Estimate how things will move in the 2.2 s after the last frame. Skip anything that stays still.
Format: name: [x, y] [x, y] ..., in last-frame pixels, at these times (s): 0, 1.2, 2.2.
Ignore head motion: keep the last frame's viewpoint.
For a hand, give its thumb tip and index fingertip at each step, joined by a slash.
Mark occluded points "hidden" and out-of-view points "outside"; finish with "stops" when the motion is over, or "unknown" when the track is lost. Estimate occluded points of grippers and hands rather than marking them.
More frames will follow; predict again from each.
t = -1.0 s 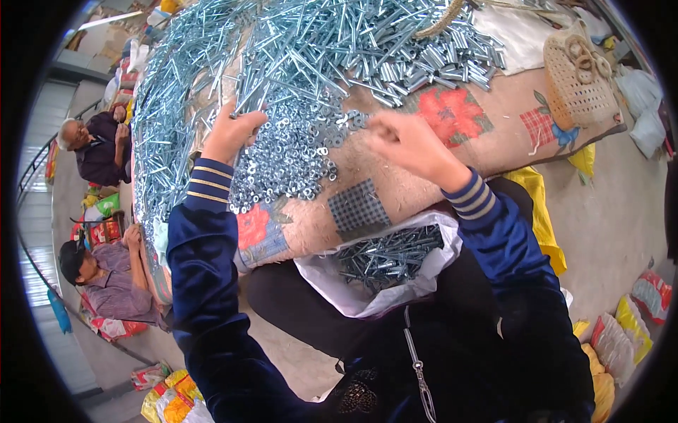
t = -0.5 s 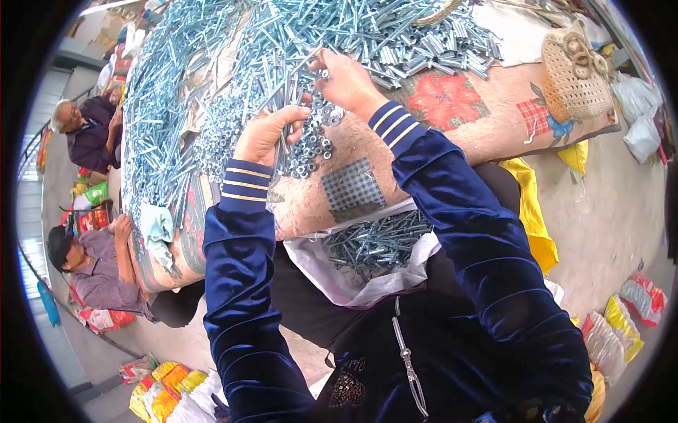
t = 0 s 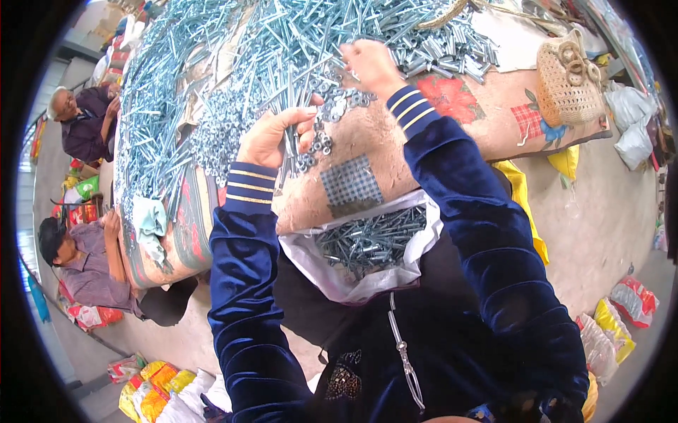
bunch of long silver bolts: [289, 114] [320, 140] [308, 84]
left hand: [300, 119]/[308, 112] [318, 119]/[330, 117] [225, 55]/[278, 72]
right hand: [324, 61]/[330, 63] [350, 141]/[348, 135] [323, 112]/[329, 94]

